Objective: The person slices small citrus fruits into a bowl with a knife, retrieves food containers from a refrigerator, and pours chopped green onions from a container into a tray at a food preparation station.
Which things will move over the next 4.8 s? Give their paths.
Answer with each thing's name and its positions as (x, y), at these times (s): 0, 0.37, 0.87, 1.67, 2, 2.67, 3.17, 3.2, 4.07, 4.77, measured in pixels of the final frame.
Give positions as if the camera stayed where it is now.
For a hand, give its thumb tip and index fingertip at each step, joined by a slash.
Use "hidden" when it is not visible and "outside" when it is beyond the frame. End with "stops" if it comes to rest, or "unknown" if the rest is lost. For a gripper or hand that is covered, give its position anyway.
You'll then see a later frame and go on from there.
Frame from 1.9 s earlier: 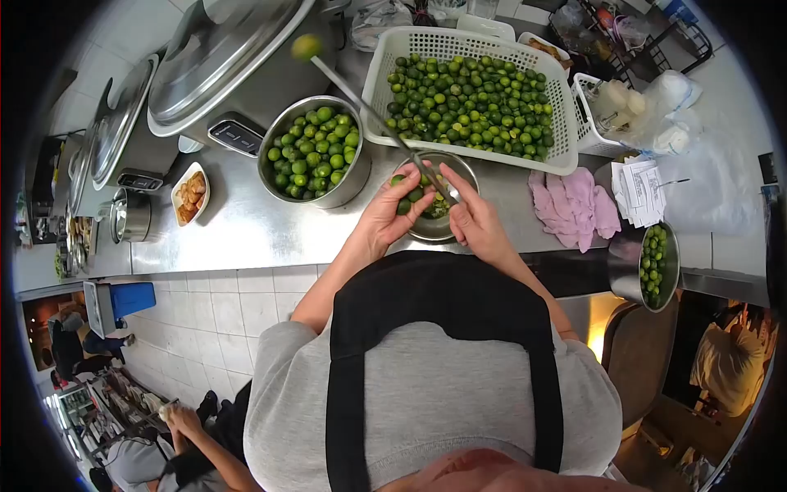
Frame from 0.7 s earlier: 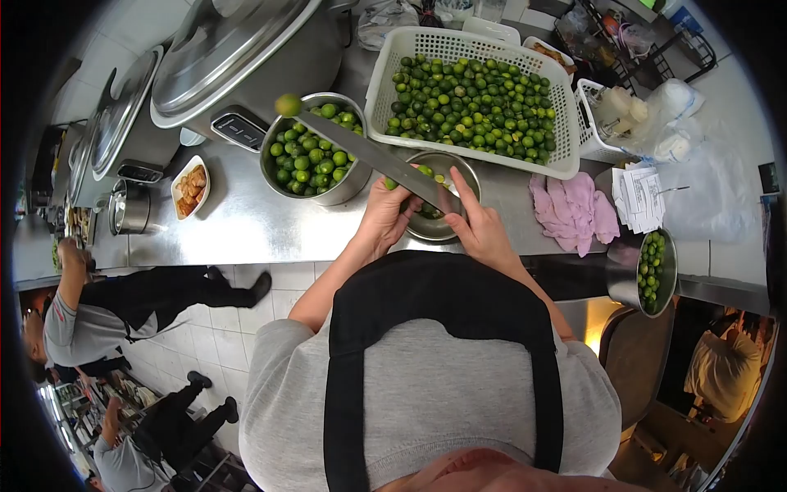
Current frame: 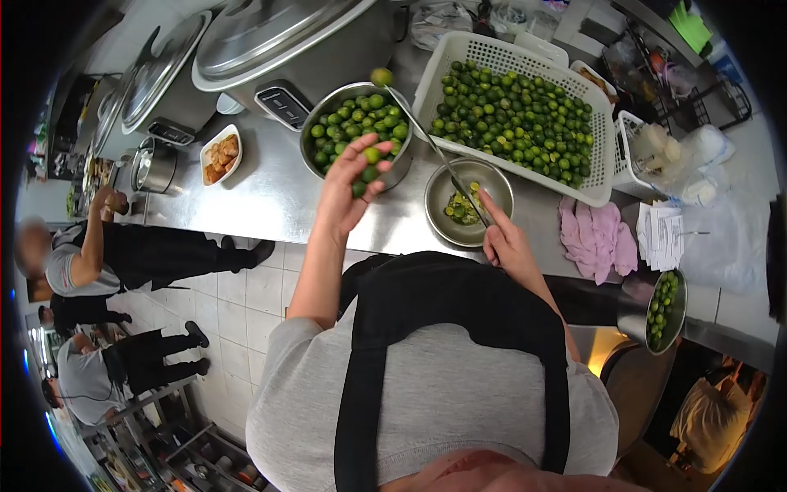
long kitchen knife: (443, 160) (413, 159) (423, 145) (418, 166) (451, 181) (421, 140) (413, 144) (418, 141) (457, 126) (438, 176)
yellow-green citrus fruit: (381, 77) (302, 69) (335, 53) (325, 93) (386, 113) (318, 39) (311, 58) (323, 48) (401, 15) (358, 109)
handful of small green limes: (366, 172) (464, 189) (444, 193) (464, 187) (379, 148) (447, 189) (455, 181) (452, 179) (464, 180) (436, 164)
left hand: (362, 151)/(373, 137) (460, 194)/(461, 176) (466, 202)/(459, 185) (456, 191)/(456, 179) (403, 145)/(394, 132) (448, 173)/(457, 166) (460, 193)/(459, 178) (460, 191)/(459, 177) (460, 182)/(463, 171) (433, 169)/(431, 160)
right hand: (488, 224)/(481, 197) (478, 226)/(479, 179) (484, 217)/(478, 183) (477, 227)/(487, 184) (497, 239)/(505, 206) (485, 220)/(486, 170) (477, 216)/(479, 174) (478, 214)/(479, 173) (490, 204)/(478, 180) (489, 233)/(496, 194)

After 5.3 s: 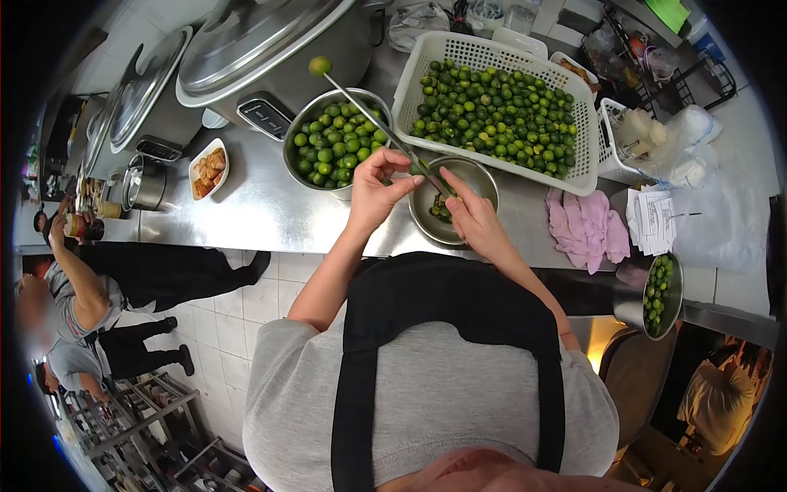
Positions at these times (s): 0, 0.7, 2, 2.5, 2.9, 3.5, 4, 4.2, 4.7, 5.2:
long kitchen knife: (397, 141) (446, 145) (392, 154) (422, 173) (419, 154) (449, 148) (448, 144) (443, 147) (475, 143) (445, 124)
yellow-green citrus fruit: (320, 66) (381, 36) (293, 78) (353, 111) (354, 84) (393, 54) (395, 52) (388, 56) (430, 28) (383, 18)
handful of small green limes: (417, 169) (422, 166) (439, 178) hidden hidden hidden hidden hidden hidden hidden
handful of small green limes: hidden hidden hidden hidden hidden hidden hidden (488, 130) (485, 119) (446, 185)
left hand: (419, 177)/(407, 161) (420, 172)/(419, 153) (434, 184)/(432, 169) (423, 182)/(417, 169) (323, 176)/(318, 152) (466, 120)/(477, 101) (472, 133)/(480, 118) (487, 145)/(493, 134) (492, 97)/(497, 100) (447, 169)/(458, 157)
right hand: (446, 199)/(448, 172) (484, 203)/(469, 179) (454, 213)/(461, 170) (472, 228)/(478, 196) (470, 215)/(465, 192) (497, 219)/(482, 193) (495, 217)/(478, 194) (490, 220)/(476, 196) (503, 217)/(491, 190) (487, 203)/(480, 171)

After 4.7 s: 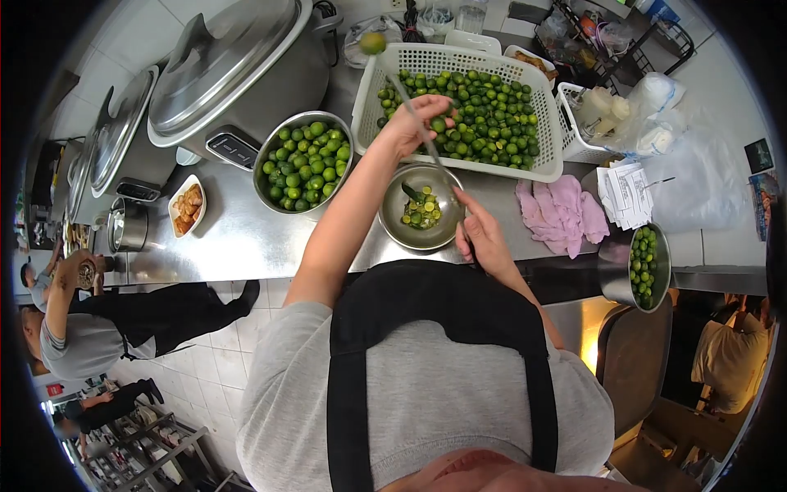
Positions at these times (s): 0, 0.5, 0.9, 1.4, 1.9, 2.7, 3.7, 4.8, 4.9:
long kitchen knife: (430, 148) (398, 133) (362, 169) (391, 134) (386, 185) (387, 156) (348, 177) (378, 169) (376, 166)
yellow-green citrus fruit: (373, 43) (327, 41) (261, 111) (325, 51) (304, 132) (315, 81) (243, 126) (309, 115) (304, 100)
handful of small green limes: (440, 123) (408, 192) (414, 189) (401, 190) (394, 183) (282, 193) (407, 191) (374, 194) (354, 175)
left hand: (444, 100)/(450, 102) (407, 177)/(417, 164) (407, 192)/(408, 182) (407, 188)/(406, 179) (384, 185)/(385, 180) (277, 191)/(281, 167) (404, 201)/(403, 185) (393, 192)/(385, 180) (369, 176)/(359, 160)
right hand: (467, 215)/(453, 191) (448, 203)/(440, 173) (425, 219)/(425, 179) (441, 200)/(429, 181) (443, 231)/(451, 190) (435, 211)/(425, 193) (420, 224)/(418, 181) (438, 227)/(437, 194) (432, 220)/(426, 197)

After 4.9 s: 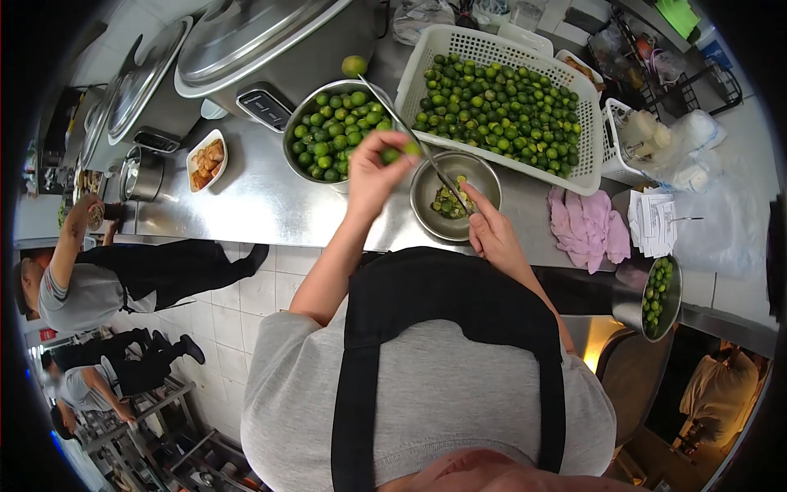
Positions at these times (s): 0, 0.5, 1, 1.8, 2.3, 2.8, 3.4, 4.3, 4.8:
long kitchen knife: (421, 148) (438, 140) (393, 142) (400, 143) (426, 168) (442, 147) (482, 138) (438, 123) (467, 125)
yellow-green citrus fruit: (354, 66) (376, 44) (286, 54) (303, 57) (352, 102) (381, 54) (444, 37) (359, 19) outside
handful of small green limes: (396, 154) (396, 155) (448, 176) (450, 177) (435, 166) hidden hidden hidden hidden
left hand: (412, 158)/(404, 139) (380, 154)/(392, 140) (444, 187)/(444, 167) (446, 184)/(446, 169) (428, 174)/(428, 161) (425, 122)/(429, 99) (514, 153)/(504, 136) (465, 176)/(473, 163) (453, 176)/(456, 169)
right hand: (471, 214)/(465, 188) (479, 205)/(467, 183) (461, 212)/(461, 169) (466, 208)/(466, 169) (478, 227)/(488, 190) (492, 222)/(479, 192) (516, 226)/(502, 192) (491, 204)/(490, 167) (488, 188)/(468, 168)

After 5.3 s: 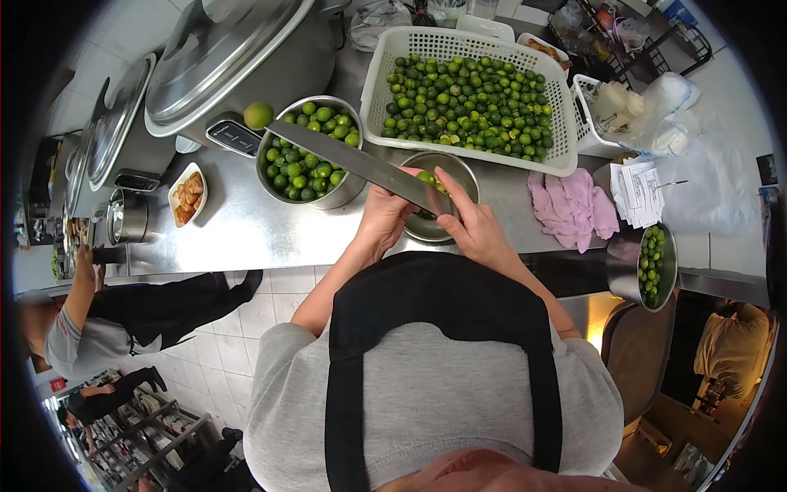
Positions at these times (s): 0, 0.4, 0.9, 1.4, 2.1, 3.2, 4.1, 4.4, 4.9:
long kitchen knife: (369, 169) (395, 173) (395, 142) (360, 167) (390, 134) (379, 171) (434, 147) (442, 136) (451, 134)
yellow-green citrus fruit: (258, 116) (311, 113) (311, 60) (235, 113) (304, 48) (285, 119) (373, 57) (386, 43) (398, 35)
handful of small green limes: (425, 178) (364, 174) (369, 165) (421, 183) (420, 180) (403, 174) hidden hidden hidden
left hand: (417, 184)/(418, 173) (383, 172)/(374, 159) (353, 163)/(365, 154) (413, 196)/(413, 170) (418, 182)/(416, 167) (390, 182)/(388, 170) (439, 110)/(440, 98) (507, 142)/(504, 134) (485, 110)/(479, 107)
right hand: (440, 217)/(445, 171) (454, 223)/(456, 188) (454, 208)/(446, 176) (436, 215)/(434, 169) (450, 200)/(444, 166) (443, 219)/(450, 176) (484, 213)/(466, 189) (494, 213)/(472, 186) (492, 207)/(474, 182)

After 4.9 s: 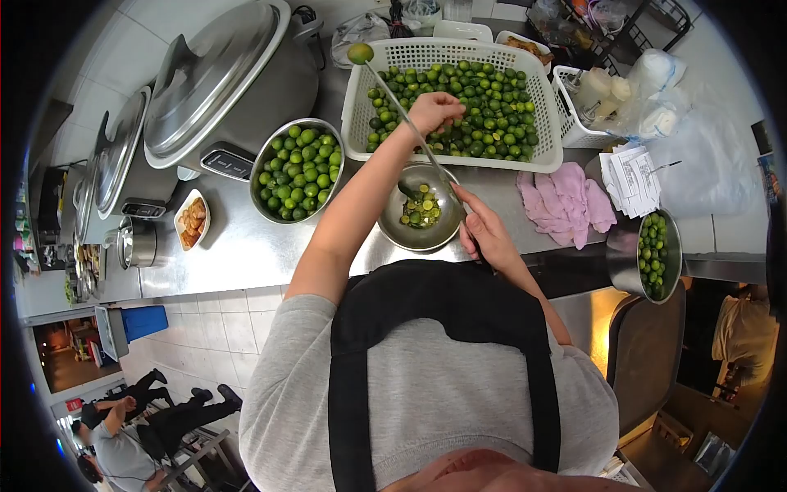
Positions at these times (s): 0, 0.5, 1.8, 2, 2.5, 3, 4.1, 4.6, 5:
long kitchen knife: (423, 144) (406, 138) (346, 178) (350, 183) (361, 182) (363, 159) (337, 182) (386, 140) (337, 189)
yellow-green citrus fruit: (360, 54) (322, 29) (231, 133) (239, 140) (276, 132) (281, 91) (227, 141) (302, 46) (224, 155)
handful of small green limes: hidden (411, 202) (393, 219) (394, 222) (348, 207) (248, 227) (383, 229) (388, 202) (383, 231)
left hand: (463, 114)/(458, 112) (418, 180)/(428, 162) (404, 196)/(403, 184) (404, 199)/(402, 185) (367, 195)/(359, 187) (232, 203)/(241, 197) (394, 201)/(396, 190) (389, 193)/(391, 181) (394, 198)/(395, 191)
right hand: (469, 212)/(453, 189) (445, 203)/(436, 171) (418, 224)/(421, 175) (419, 230)/(425, 179) (422, 231)/(426, 189) (420, 214)/(409, 189) (411, 227)/(410, 182) (426, 200)/(415, 182) (411, 228)/(408, 182)

